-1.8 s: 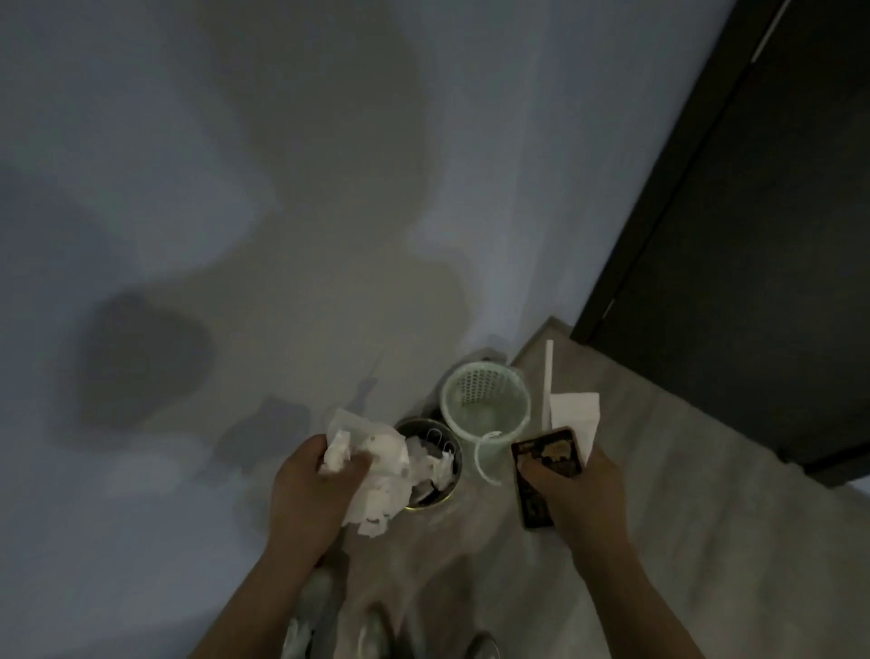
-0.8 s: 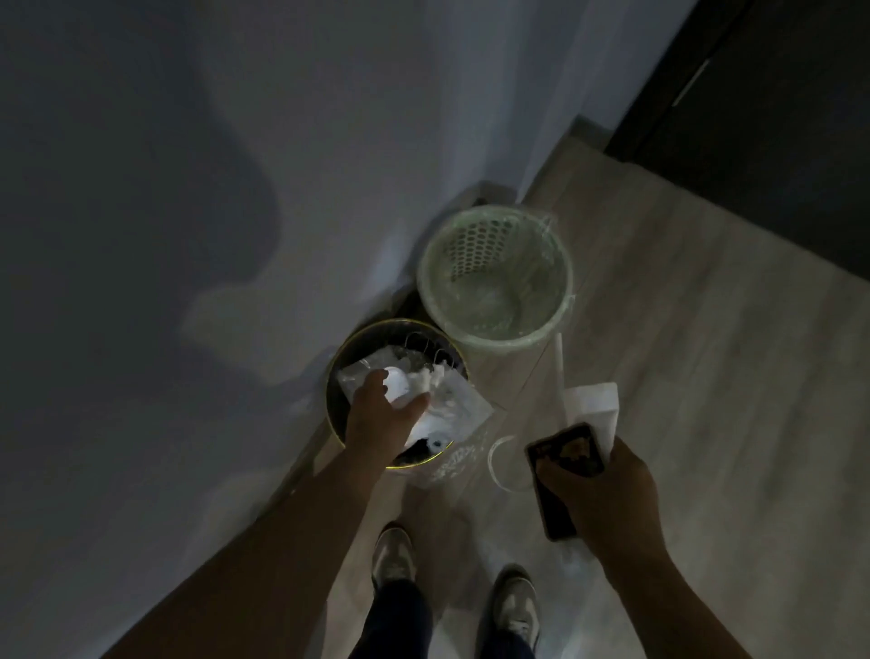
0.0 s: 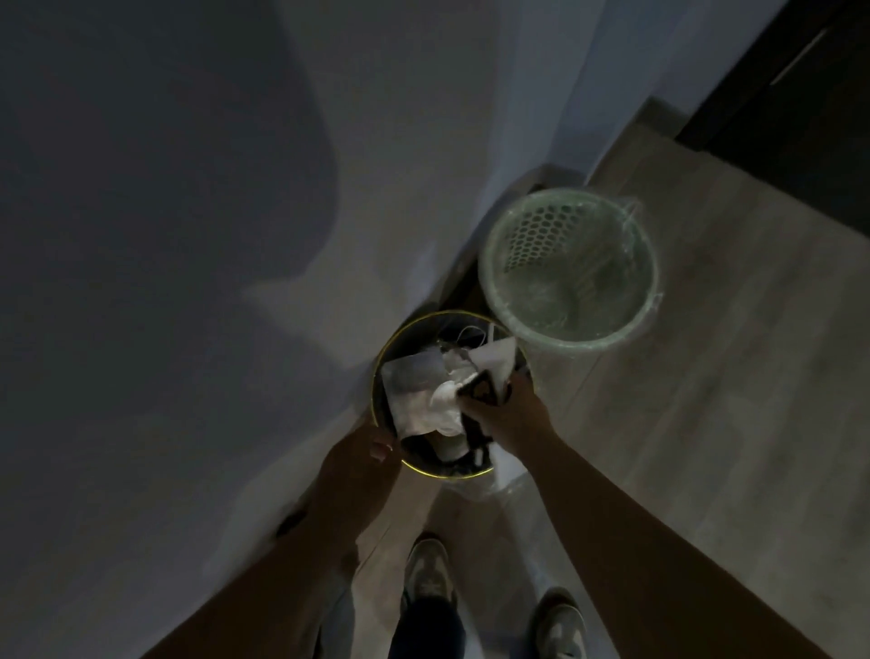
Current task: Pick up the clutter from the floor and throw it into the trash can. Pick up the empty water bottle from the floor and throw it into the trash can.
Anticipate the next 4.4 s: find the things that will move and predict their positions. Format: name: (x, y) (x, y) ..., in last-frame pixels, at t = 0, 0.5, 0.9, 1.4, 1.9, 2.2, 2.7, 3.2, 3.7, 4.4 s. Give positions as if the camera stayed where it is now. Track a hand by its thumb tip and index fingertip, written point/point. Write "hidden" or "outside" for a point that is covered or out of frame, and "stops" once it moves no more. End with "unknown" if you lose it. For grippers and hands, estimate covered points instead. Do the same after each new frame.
black packet with white straw and paper: (484, 394) (449, 382) stops
small clear plastic wrapper with label: (507, 465) (535, 439) (535, 439) (535, 439) (535, 427) (586, 477) (590, 495) (606, 483) (472, 398) hidden
left hand: (392, 446)/(391, 440) (499, 473)/(495, 464) (577, 490)/(570, 476) (528, 455)/(510, 416) (517, 464)/(509, 420) (520, 463)/(509, 422) (514, 475)/(505, 436) (490, 515)/(480, 497) (389, 490)/(382, 474) unknown
right hand: (460, 398)/(501, 379) (600, 476)/(600, 464) (637, 491)/(633, 473) (567, 464)/(565, 434) (545, 464)/(541, 423) (574, 488)/(591, 457) (583, 497)/(582, 488) (586, 465)/(598, 450) (470, 388)/(490, 365) unknown

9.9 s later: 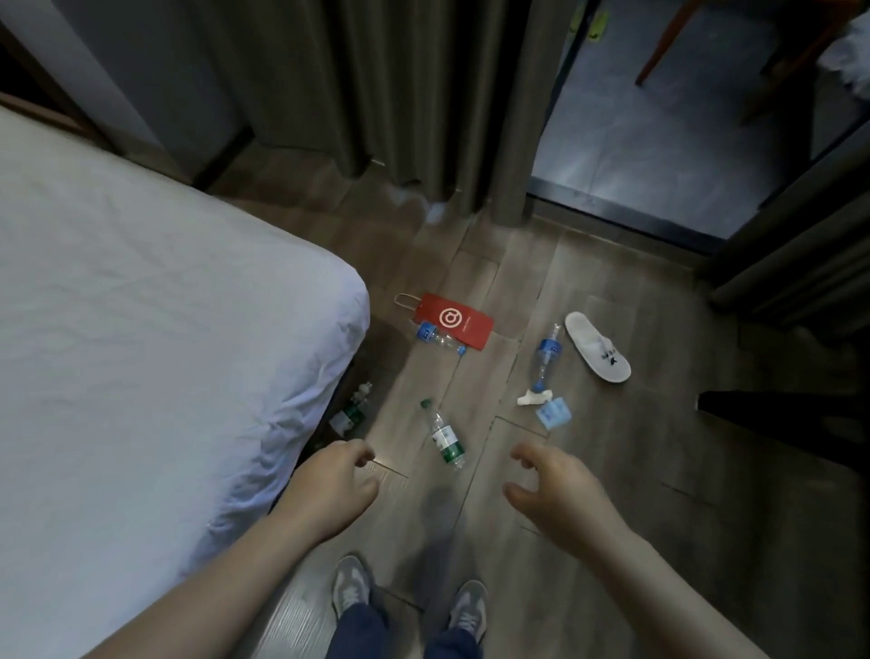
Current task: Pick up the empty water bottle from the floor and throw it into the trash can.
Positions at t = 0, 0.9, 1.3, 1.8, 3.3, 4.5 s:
empty water bottle with green label: (349, 412) (349, 412) (354, 423) (364, 440) (424, 358) hidden
empty water bottle with green label: (444, 436) (444, 436) (441, 437) (429, 447) (499, 359) hidden
left hand: (375, 475)/(374, 452) (381, 421)/(375, 412) (362, 425)/(353, 409) (372, 445)/(362, 423) (440, 354)/(426, 351) unknown
right hand: (503, 477)/(508, 445) (439, 439)/(448, 425) (422, 445)/(435, 426) (422, 446)/(434, 426) (480, 362)/(492, 363) unknown

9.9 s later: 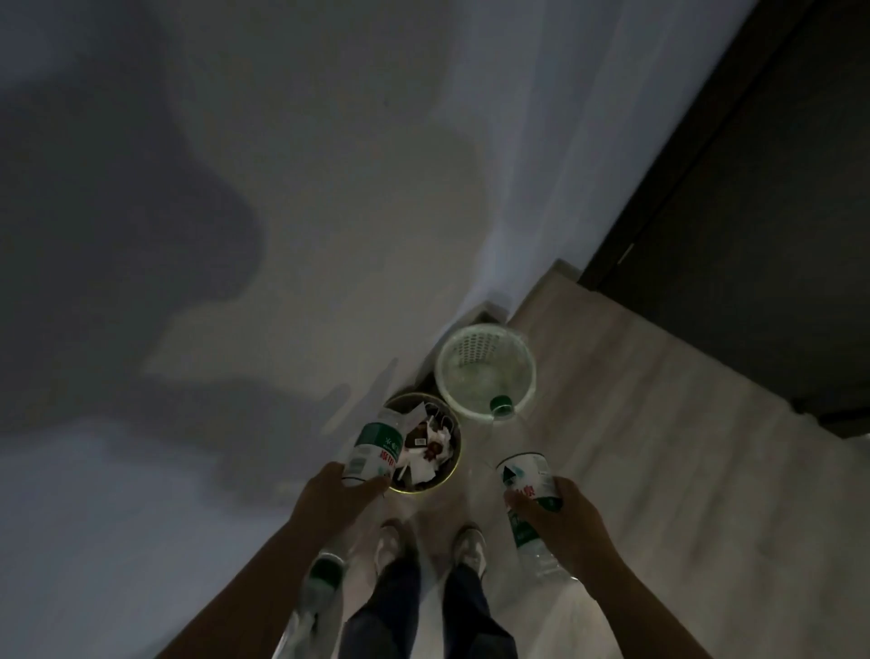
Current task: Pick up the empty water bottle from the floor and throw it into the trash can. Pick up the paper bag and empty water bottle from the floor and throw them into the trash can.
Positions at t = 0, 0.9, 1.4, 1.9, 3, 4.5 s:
empty water bottle with green label: (362, 476) (479, 379) (488, 371) (488, 371) hidden hidden
empty water bottle with green label: (527, 489) (537, 443) (505, 408) (476, 361) hidden hidden
left hand: (387, 473)/(355, 475) (485, 386)/(469, 372) (445, 412)/(437, 406) (434, 392)/(427, 388) unknown
right hand: (506, 489)/(534, 486) (522, 446)/(540, 449) (491, 403)/(515, 412) (485, 392)/(502, 389) unknown

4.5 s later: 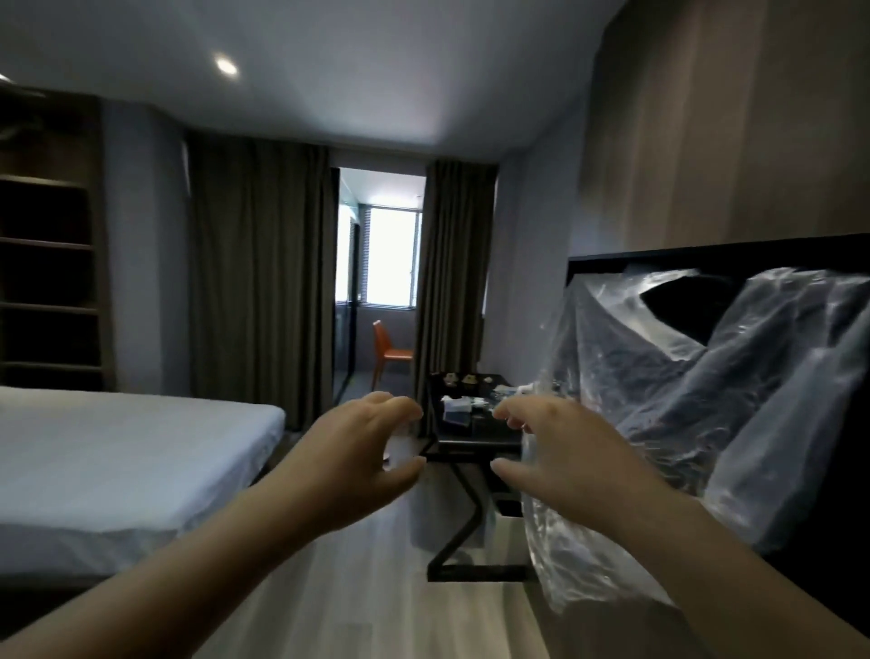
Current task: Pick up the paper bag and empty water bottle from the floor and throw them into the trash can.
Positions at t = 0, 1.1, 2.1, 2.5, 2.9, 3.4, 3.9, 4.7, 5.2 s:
left hand: (435, 460)/(436, 409) (282, 383)/(281, 373) (300, 361)/(300, 355) (302, 364)/(302, 360) (302, 361)/(302, 359) (313, 362)/(313, 361) (315, 367)/(315, 367) (320, 402)/(319, 403) (306, 454)/(304, 455)
right hand: (485, 455)/(483, 408) (322, 377)/(324, 363) (327, 363)/(329, 358) (327, 363)/(329, 358) (325, 362)/(328, 360) (335, 362)/(336, 361) (338, 365)/(338, 366) (337, 396)/(336, 397) (322, 447)/(320, 447)

